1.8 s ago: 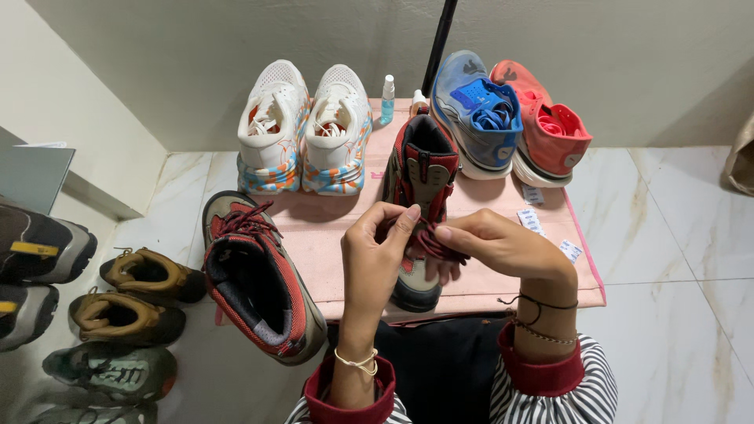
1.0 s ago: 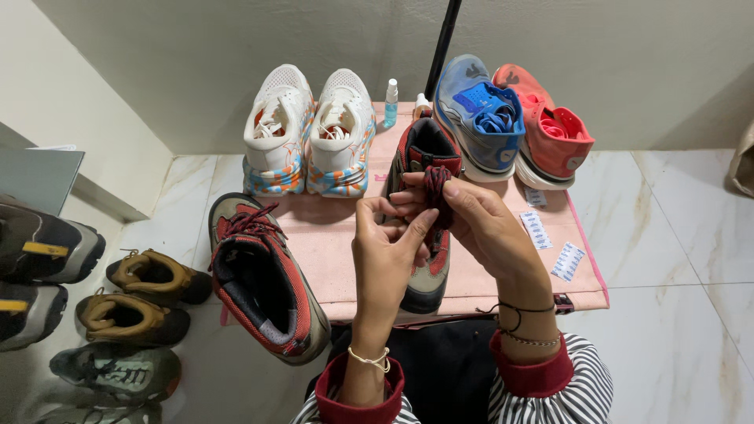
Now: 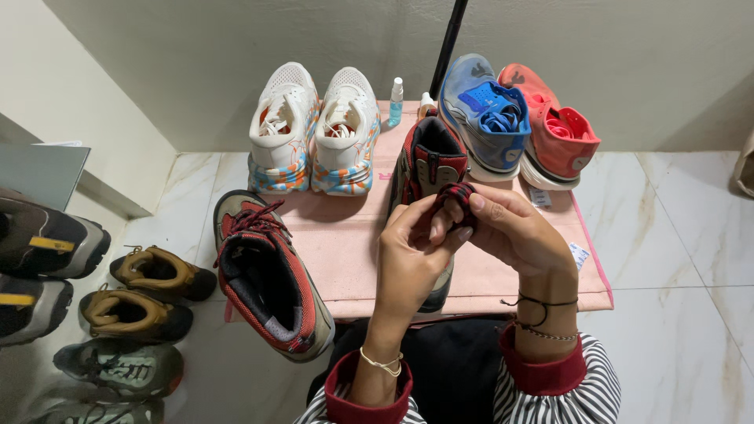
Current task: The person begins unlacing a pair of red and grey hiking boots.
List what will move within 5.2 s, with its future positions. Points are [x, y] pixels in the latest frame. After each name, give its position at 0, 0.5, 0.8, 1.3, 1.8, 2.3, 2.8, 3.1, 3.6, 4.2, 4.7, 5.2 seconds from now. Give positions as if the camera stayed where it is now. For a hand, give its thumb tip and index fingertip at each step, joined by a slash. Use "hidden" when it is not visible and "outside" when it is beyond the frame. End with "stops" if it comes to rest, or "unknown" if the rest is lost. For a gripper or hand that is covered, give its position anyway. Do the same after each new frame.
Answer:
red and grey hiking boot: [429, 206] [429, 206] [429, 206] [429, 206] [429, 206] [419, 205] [431, 198] [432, 197] [426, 205] [429, 210] [484, 246] [477, 257]
dark red shoelace: [455, 205] [460, 214] [446, 207] [395, 208] [440, 194] [502, 123] hidden hidden hidden hidden hidden hidden
left hand: [467, 231]/[445, 196] [477, 219]/[454, 207] [450, 208]/[442, 209] [395, 206]/[386, 204] [429, 210]/[434, 204] [426, 206]/[419, 197] [425, 217]/[417, 200] [449, 231]/[407, 198] [464, 230]/[404, 197] [489, 216]/[415, 177] [521, 278]/[498, 211] [513, 315]/[493, 217]
right hand: [468, 198]/[444, 208] [481, 211]/[470, 235] [471, 189]/[436, 182] [440, 178]/[414, 166] [465, 152]/[450, 138] [528, 92]/[523, 84] [460, 90]/[455, 82] [458, 93]/[444, 91] [456, 105]/[425, 103] [509, 145]/[499, 122] [600, 267]/[596, 234] [549, 273]/[581, 253]

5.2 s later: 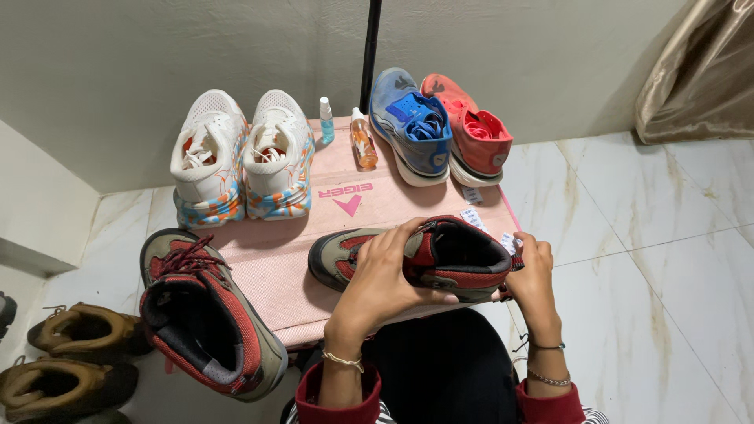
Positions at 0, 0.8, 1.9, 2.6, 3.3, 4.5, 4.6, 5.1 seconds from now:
red and grey hiking boot: [415, 259] [418, 258] [457, 237] [439, 217] [469, 229] [434, 278] stops
red and grey hiking boot: [207, 313] [207, 313] [207, 313] [207, 313] [207, 313] [194, 307] [198, 305] [225, 325]
dark red shoelace: [186, 258] [186, 258] [186, 258] [186, 258] [186, 258] [186, 258] [186, 258] [223, 249]
white and blue sachet: [510, 244] [453, 196] hidden hidden hidden hidden hidden hidden
white and blue sachet: [472, 219] [435, 208] hidden hidden hidden hidden hidden hidden
left hand: [456, 308]/[427, 218] [454, 296]/[421, 216] [497, 244]/[478, 199] [506, 247]/[469, 186] [520, 269]/[491, 204] [261, 331]/[138, 354] [266, 326]/[157, 343] [281, 363]/[170, 354]
right hand: [490, 262]/[515, 239] [478, 191]/[474, 189] [530, 224]/[512, 203] [512, 195]/[501, 175] [540, 213]/[524, 191] [249, 278]/[223, 241] [230, 284]/[205, 246] [240, 311]/[212, 270]

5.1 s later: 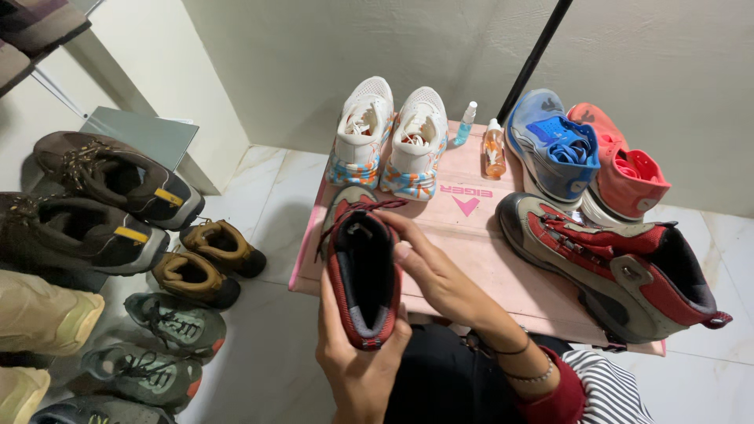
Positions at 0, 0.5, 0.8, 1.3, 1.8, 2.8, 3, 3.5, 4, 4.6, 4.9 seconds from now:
red and grey hiking boot: [360, 265] [483, 247] [453, 233] [409, 255] [416, 254] [502, 280] [507, 259] [468, 247] [474, 245] [459, 240] [458, 234]
dark red shoelace: [363, 207] [450, 208] [502, 209] [455, 254] [455, 261] [511, 289] [514, 251] [465, 238] [475, 237] [456, 229] [452, 220]
left hand: [398, 312]/[323, 270] [504, 306]/[446, 225] [453, 287]/[440, 200] [369, 293]/[394, 222] [425, 302]/[339, 266] [479, 248]/[447, 179] [493, 214]/[473, 164] [462, 200]/[449, 164] [487, 253]/[460, 205] [457, 245]/[431, 204] [438, 225]/[440, 237]
right hand: [398, 250]/[374, 215] [555, 222]/[534, 204] [540, 215]/[523, 192] [469, 218]/[444, 197] [441, 230]/[411, 228] [548, 273]/[529, 225] [545, 239]/[540, 215] [487, 232]/[501, 220] [520, 213]/[501, 190] [516, 218]/[512, 199] [468, 230]/[479, 229]

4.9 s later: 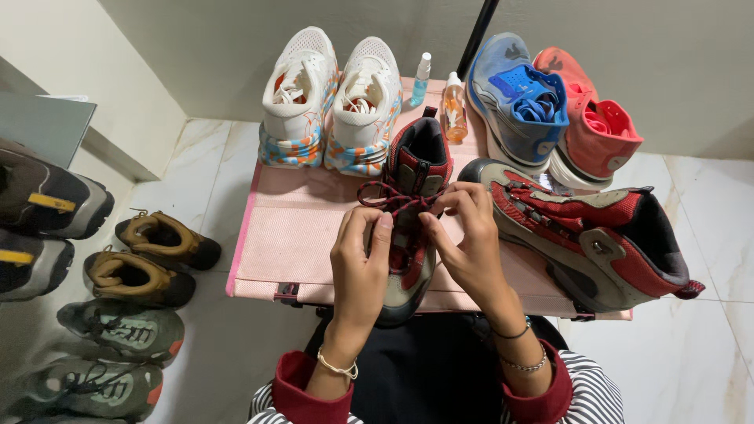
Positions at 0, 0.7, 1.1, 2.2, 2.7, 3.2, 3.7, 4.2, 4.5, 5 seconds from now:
red and grey hiking boot: [411, 218] [411, 218] [411, 218] [411, 218] [411, 218] [411, 218] [411, 218] [426, 215] [452, 230] [432, 257]
dark red shoelace: [403, 203] [402, 201] [400, 208] [412, 205] [406, 205] [405, 207] [408, 207] [415, 218] [456, 205] [434, 215]
left hand: [384, 214]/[387, 227] [360, 209]/[373, 228] [342, 213]/[350, 223] [410, 217]/[397, 206] [354, 212]/[373, 214] [369, 204]/[368, 207] [398, 216]/[390, 216] [441, 252]/[401, 197] [470, 250]/[431, 191] [450, 252]/[414, 226]
right hand: [421, 214]/[434, 212] [427, 211]/[436, 211] [433, 212]/[438, 214] [452, 198]/[452, 191] [438, 192]/[450, 190] [436, 192]/[448, 190] [435, 191]/[451, 172] [439, 197]/[456, 159] [490, 183]/[471, 160] [459, 202]/[428, 182]

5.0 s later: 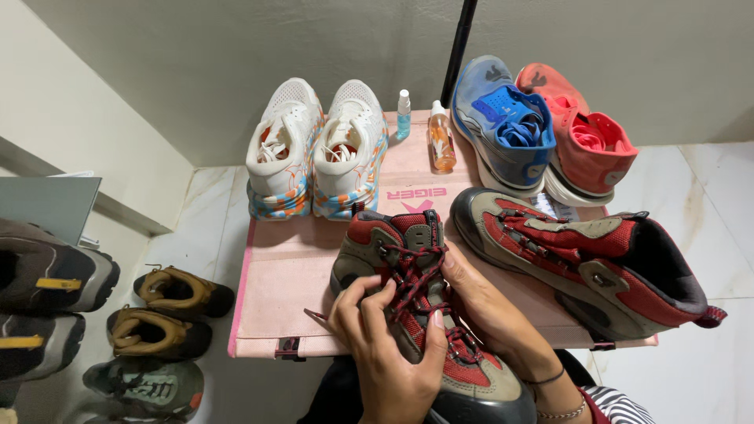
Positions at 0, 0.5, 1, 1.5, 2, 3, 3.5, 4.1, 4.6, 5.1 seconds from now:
red and grey hiking boot: [424, 312] [402, 303] [408, 306] [411, 315] [410, 314] [406, 313] stops
dark red shoelace: [418, 273] [404, 276] [430, 283] [432, 285] [449, 258] [422, 277] [414, 292] [421, 303] [443, 277] [441, 279]
left hand: [435, 316]/[396, 291] [423, 297]/[361, 251] [463, 321]/[383, 254] [411, 293]/[411, 272] [412, 289]/[401, 270] [402, 295]/[401, 288] [416, 298]/[380, 278] [421, 311]/[390, 277] [416, 327]/[391, 274] [396, 296]/[390, 272]
right hand: [443, 256]/[414, 232] [413, 253]/[381, 237] [449, 241]/[418, 223] [430, 276]/[427, 257] [496, 235]/[497, 203] [429, 263]/[440, 261] [420, 276]/[422, 248] [436, 311]/[431, 304] [493, 237]/[512, 196] [477, 237]/[483, 246]

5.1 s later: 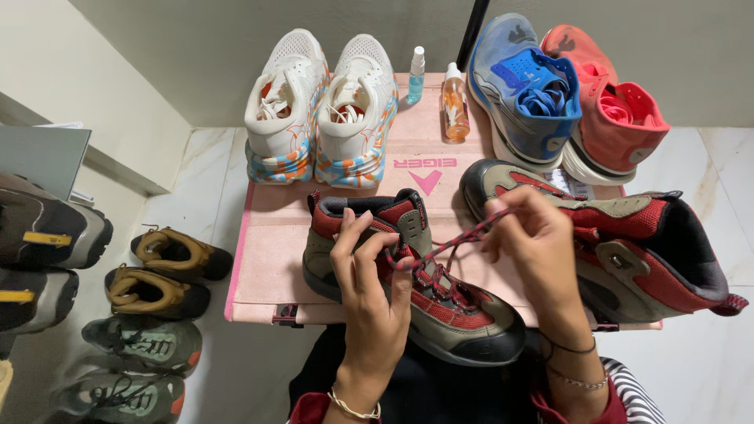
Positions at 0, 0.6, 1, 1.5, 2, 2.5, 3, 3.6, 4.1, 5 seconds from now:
red and grey hiking boot: [408, 279] [401, 280] [397, 282] [397, 281] [403, 279] [405, 275] [402, 280] [395, 278] [395, 287] [384, 298]
dark red shoelace: [450, 247] [444, 243] [428, 254] [435, 286] [426, 296] [426, 296] [426, 296] [426, 296] [396, 263] [349, 276]
left hand: [401, 262]/[396, 237] [371, 253]/[387, 236] [357, 263]/[387, 238] [353, 259]/[379, 235] [355, 241]/[360, 237] [387, 268]/[396, 287] [436, 269]/[365, 248] [396, 281]/[331, 286] [347, 301]/[319, 305] [353, 284]/[323, 280]
right hand: [489, 206]/[495, 216] [542, 205]/[473, 195] [447, 226]/[440, 206] [450, 257]/[439, 249] [415, 262]/[412, 219] [420, 257]/[415, 214] [434, 266]/[414, 216] [429, 310]/[390, 263] [394, 275]/[384, 243] [354, 267]/[357, 265]

